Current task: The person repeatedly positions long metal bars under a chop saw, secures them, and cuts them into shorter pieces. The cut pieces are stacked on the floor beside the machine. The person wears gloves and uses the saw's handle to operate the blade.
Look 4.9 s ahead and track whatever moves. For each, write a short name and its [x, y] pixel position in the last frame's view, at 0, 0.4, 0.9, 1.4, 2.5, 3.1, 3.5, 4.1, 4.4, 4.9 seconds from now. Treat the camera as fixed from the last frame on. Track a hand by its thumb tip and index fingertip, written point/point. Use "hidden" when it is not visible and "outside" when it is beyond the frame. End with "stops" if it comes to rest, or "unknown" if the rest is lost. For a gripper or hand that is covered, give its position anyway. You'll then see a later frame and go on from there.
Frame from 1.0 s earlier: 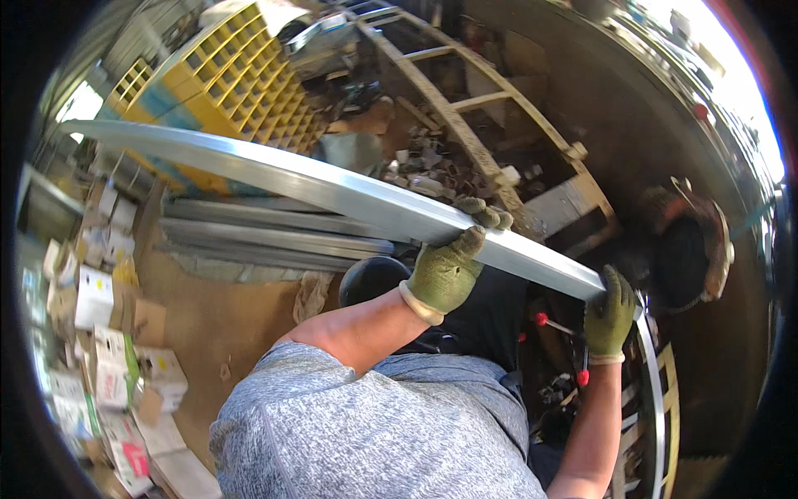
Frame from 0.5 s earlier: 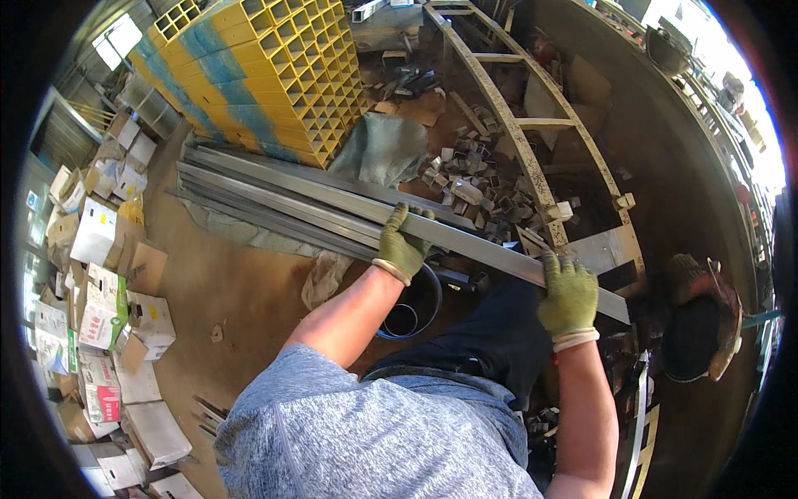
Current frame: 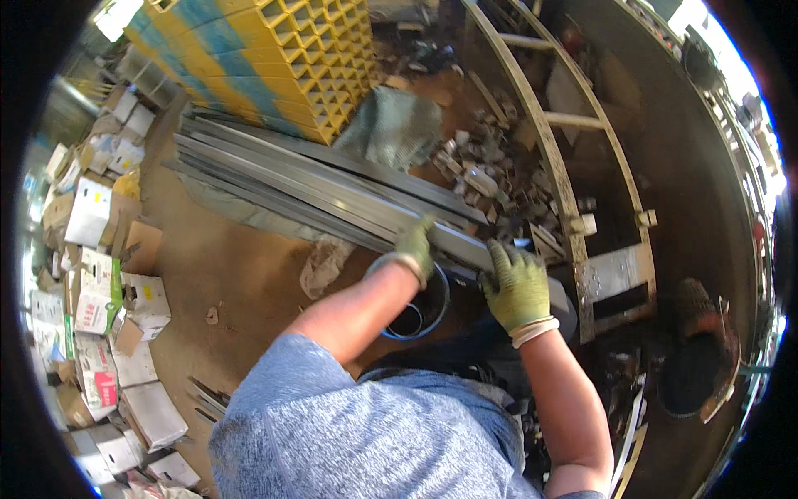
long silver square metal bar: [368, 208] [349, 195] hidden hidden hidden hidden hidden hidden hidden hidden
long silver square metal bar: [627, 443] [627, 443] [627, 443] outside outside outside outside outside outside [409, 494]
left hand: [423, 210]/[429, 214] [367, 177]/[349, 187] [535, 242]/[546, 232] [599, 340]/[611, 336] [606, 375]/[618, 375] [591, 388]/[601, 387] [588, 389]/[595, 387] [583, 414]/[590, 415] [584, 425]/[592, 428] [599, 401]/[607, 402]
right hand: [491, 275]/[496, 240] [587, 347]/[600, 327] [610, 451]/[616, 445] [614, 454]/[608, 452] outside outside outside [325, 459]/[325, 464] [287, 452]/[291, 457] [310, 475]/[312, 480]

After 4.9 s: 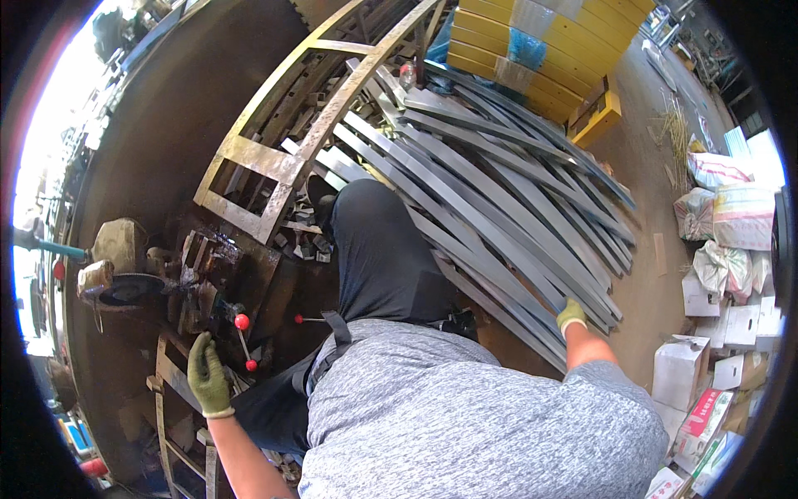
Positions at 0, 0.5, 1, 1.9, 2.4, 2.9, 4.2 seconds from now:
left hand: [210, 349]/[203, 335] [200, 418]/[190, 409] [231, 453]/[224, 446] [152, 413]/[140, 405] unknown
right hand: [563, 310]/[568, 297] [494, 258]/[499, 249] [481, 262]/[476, 257] [460, 265]/[460, 263] [401, 225]/[409, 222] [498, 312]/[501, 308] outside

